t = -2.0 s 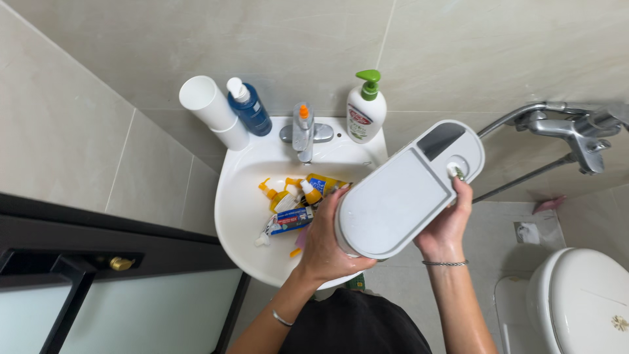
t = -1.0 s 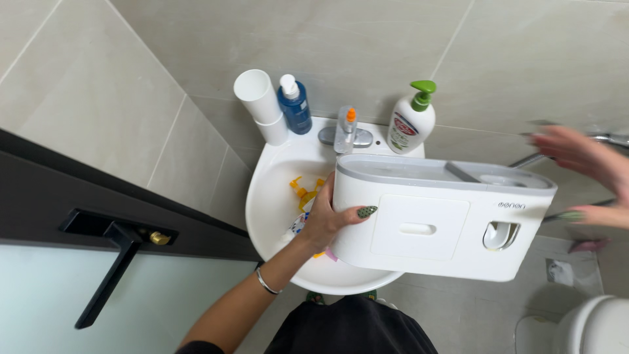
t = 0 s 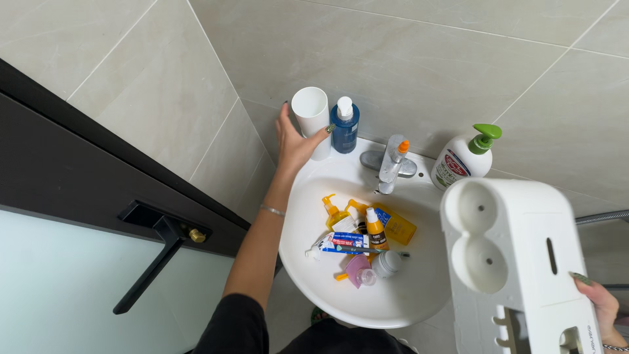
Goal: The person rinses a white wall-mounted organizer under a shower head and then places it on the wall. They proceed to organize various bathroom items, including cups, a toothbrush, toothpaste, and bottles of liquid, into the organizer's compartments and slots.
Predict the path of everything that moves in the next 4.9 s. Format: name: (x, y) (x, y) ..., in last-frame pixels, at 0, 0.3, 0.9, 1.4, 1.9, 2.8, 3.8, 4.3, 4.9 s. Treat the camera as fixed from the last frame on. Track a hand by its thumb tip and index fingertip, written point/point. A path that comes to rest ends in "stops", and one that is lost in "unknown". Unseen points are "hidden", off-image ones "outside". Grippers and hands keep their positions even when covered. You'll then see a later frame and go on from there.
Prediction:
white and gray toothbrush organizer: (521, 275) (533, 275) (516, 277) (485, 278) (478, 285) (456, 249) (445, 245) (427, 246) (425, 228)
white plastic cup: (312, 111) (312, 112) (281, 114) (401, 188) (417, 197) (379, 183) (374, 172) (350, 181) (339, 217)
white plastic cup: (319, 148) (319, 148) (319, 148) (319, 148) (319, 148) (319, 148) (356, 216) (348, 224) (361, 244)
left hand: (325, 129)/(285, 104) (323, 128)/(301, 103) (293, 121)/(273, 110) (400, 206)/(376, 157) (430, 223)/(383, 171) (314, 145)/(276, 121) (340, 222)/(329, 209) (344, 231)/(328, 216) (298, 223)/(301, 218)
right hand: (580, 278)/(539, 271) (599, 289)/(570, 287) (580, 282)/(557, 276) (544, 282)/(516, 272) (535, 286)/(508, 278) (489, 243)/(471, 246) (486, 244)/(464, 240) (462, 241)/(445, 243) (432, 257)/(450, 177)

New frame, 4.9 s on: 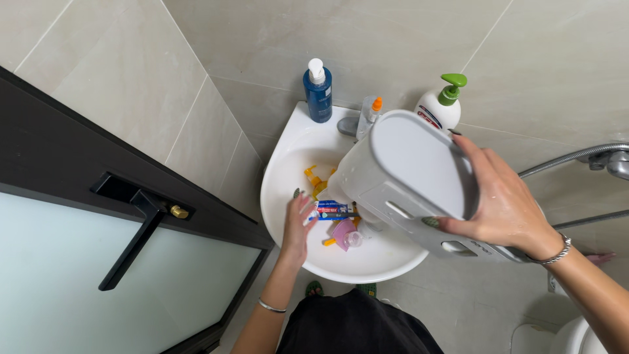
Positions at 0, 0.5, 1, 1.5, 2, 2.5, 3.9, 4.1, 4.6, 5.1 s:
white and gray toothbrush organizer: (432, 192) (434, 203) (428, 204) (437, 190) (526, 188) (534, 197) (472, 198) (481, 199) (502, 203) (524, 201)
white plastic cup: (341, 187) (345, 211) (348, 237) (352, 229) (405, 218) (420, 218) hidden hidden hidden hidden
white plastic cup: (366, 211) (373, 227) (381, 243) (390, 238) (450, 237) (462, 238) hidden hidden hidden (429, 246)
blue and white toothpaste tube: (329, 210) (329, 210) (329, 210) (329, 210) (329, 210) (324, 218) (441, 253) (461, 279) (463, 286) (441, 303)
left hand: (299, 196)/(302, 192) (372, 238)/(352, 142) (375, 222)/(356, 168) (372, 204)/(347, 149) (358, 166)/(352, 137) (308, 215)/(308, 209) (418, 243)/(427, 205) (432, 257)/(441, 212) (436, 267)/(463, 225) (416, 277)/(440, 224)
right hand: (440, 221)/(458, 136) (431, 241)/(420, 155) (436, 233)/(430, 154) (481, 226)/(503, 168) (578, 245)/(616, 185) (592, 258)/(626, 203) (518, 245)/(539, 208) (529, 251)/(550, 212) (563, 267)/(591, 217) (587, 271)/(605, 227)

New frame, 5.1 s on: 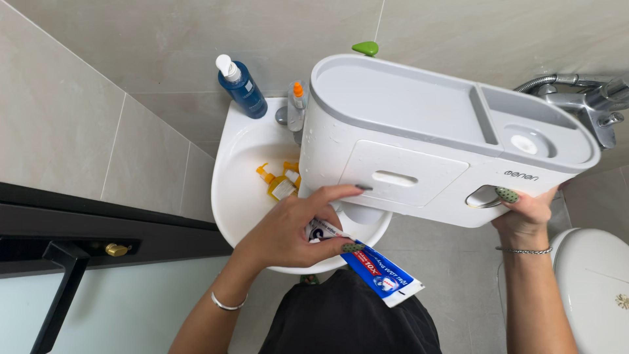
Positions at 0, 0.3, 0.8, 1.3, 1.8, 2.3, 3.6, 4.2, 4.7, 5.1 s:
white and gray toothbrush organizer: (444, 141) (443, 143) (435, 151) (456, 144) (458, 143) (475, 146) outside outside outside outside
white plastic cup: hidden hidden hidden (333, 183) hidden hidden (533, 222) (579, 215) (626, 219) hidden
white plastic cup: (362, 212) (363, 211) (367, 207) (370, 203) (370, 205) hidden (549, 278) (588, 268) outside outside
blue and white toothpaste tube: (375, 267) (361, 229) (387, 270) (310, 229) (293, 232) (277, 235) stops
left hand: (345, 250)/(357, 190) (357, 230)/(361, 174) (370, 241)/(383, 187) (301, 222)/(300, 220) (369, 188)/(372, 159) (375, 177)/(385, 155) (601, 253)/(613, 254) outside outside outside
right hand: (508, 193)/(519, 144) (500, 194)/(527, 133) (496, 195)/(513, 138) (506, 196)/(526, 153) (498, 197)/(528, 148) (502, 205)/(542, 162) outside outside outside outside

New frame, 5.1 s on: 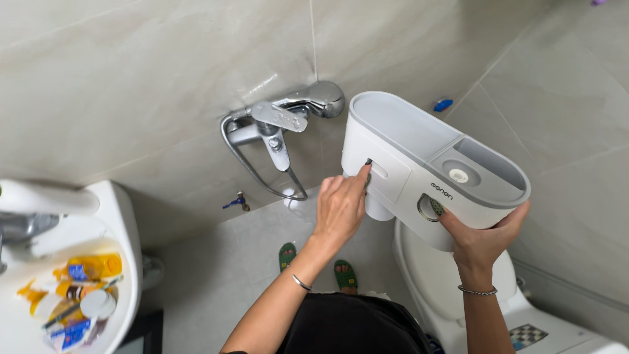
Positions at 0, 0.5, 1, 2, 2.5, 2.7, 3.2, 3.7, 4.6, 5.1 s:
white and gray toothbrush organizer: (430, 172) (450, 153) (455, 140) (385, 169) (389, 165) (388, 167) (391, 164) (389, 168) (359, 174) (341, 181)
white plastic cup: hidden hidden hidden (354, 214) (360, 213) (363, 216) (357, 211) (354, 216) (352, 234) (299, 230)
white plastic cup: (379, 210) (403, 197) (413, 187) (380, 211) (383, 208) (382, 210) (383, 208) (380, 212) (375, 219) (322, 205)
chrome shower faucet lever: (278, 116) (278, 116) (278, 116) (278, 116) (278, 116) (278, 116) (278, 116) (366, 66) (418, 27) (418, 27)
left hand: (360, 190)/(367, 167) (383, 175)/(391, 156) (398, 165)/(412, 153) (361, 102)/(371, 110) (361, 179)/(324, 172) (370, 168)/(327, 171) (352, 166)/(324, 165) (368, 104)/(372, 58) (353, 219)/(302, 197) (313, 239)/(246, 232)
right hand: (441, 207)/(499, 184) (467, 182)/(518, 151) (484, 169)/(522, 136) (412, 158)/(414, 144) (414, 156)/(414, 148) (413, 156)/(415, 149) (418, 153)/(415, 153) (417, 153)/(415, 152) (400, 166)/(382, 128) (394, 167)/(363, 91)

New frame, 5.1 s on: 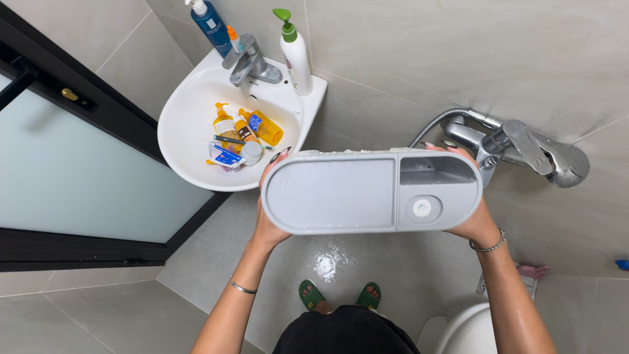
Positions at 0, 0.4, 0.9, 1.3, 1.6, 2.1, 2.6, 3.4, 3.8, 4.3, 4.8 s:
white and gray toothbrush organizer: (371, 192) (360, 187) (345, 183) (330, 146) (316, 147) (304, 110) (329, 106) (311, 121) (270, 44) (146, 21) (162, 109)
white plastic cup: (313, 196) (280, 146) hidden hidden hidden hidden (257, 133) (240, 130) (184, 103) (162, 91) (127, 72)
white plastic cup: (343, 197) (316, 138) hidden hidden hidden hidden (277, 144) (252, 152) (232, 132) (200, 98) (151, 49)
left hand: (316, 209)/(283, 161) (294, 202)/(257, 166) (302, 217)/(258, 177) (288, 197)/(241, 161) (259, 188)/(226, 148) (236, 141)/(208, 98) (182, 103)/(184, 92) (203, 99)/(207, 89) (80, 39)/outside (71, 84)/outside (116, 115)/(98, 101)
right hand: (416, 220)/(447, 149) (410, 208)/(436, 144) (385, 193)/(396, 143) (376, 158)/(382, 128) (368, 140)/(381, 109) (358, 105)/(376, 83) (345, 132)/(358, 114) (315, 154)/(336, 133) (291, 68)/(297, 44) (212, 38)/outside (179, 120)/(204, 81)

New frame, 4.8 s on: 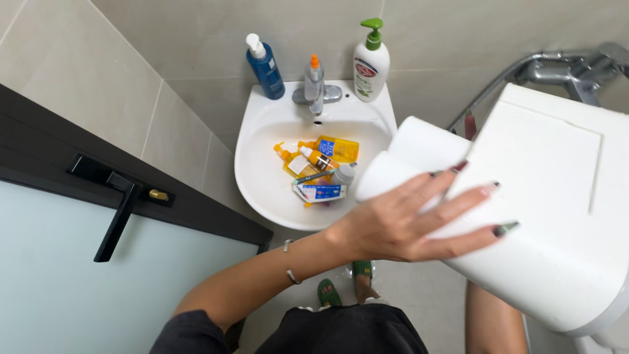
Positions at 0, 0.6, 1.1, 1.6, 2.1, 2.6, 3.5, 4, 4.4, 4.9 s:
white and gray toothbrush organizer: (545, 206) (546, 217) (529, 207) (492, 199) (480, 191) (461, 188) (461, 190) (473, 189) (474, 193) (492, 193)
white plastic cup: (391, 182) (463, 224) (488, 240) (394, 173) (374, 139) (370, 136) (376, 140) (401, 152) (405, 164) (432, 182)
white plastic cup: (428, 146) (481, 181) (481, 187) (423, 150) (418, 126) (412, 124) (421, 129) (447, 136) (451, 147) (491, 163)
left hand: (466, 236)/(495, 230) (523, 279)/(568, 278) (536, 270)/(571, 252) (441, 209)/(469, 202) (400, 191)/(427, 183) (384, 178)/(401, 187) (388, 183)/(403, 202) (400, 199)/(429, 220) (397, 206)/(428, 227) (402, 184)/(432, 244)
right hand: (496, 209)/(489, 155) (530, 265)/(546, 211) (540, 271)/(551, 220) (479, 191)/(459, 171) (476, 177)/(455, 160) (475, 174)/(455, 159) (473, 175)/(454, 160) (473, 172)/(452, 157) (477, 173)/(455, 158) (476, 176)/(455, 163)

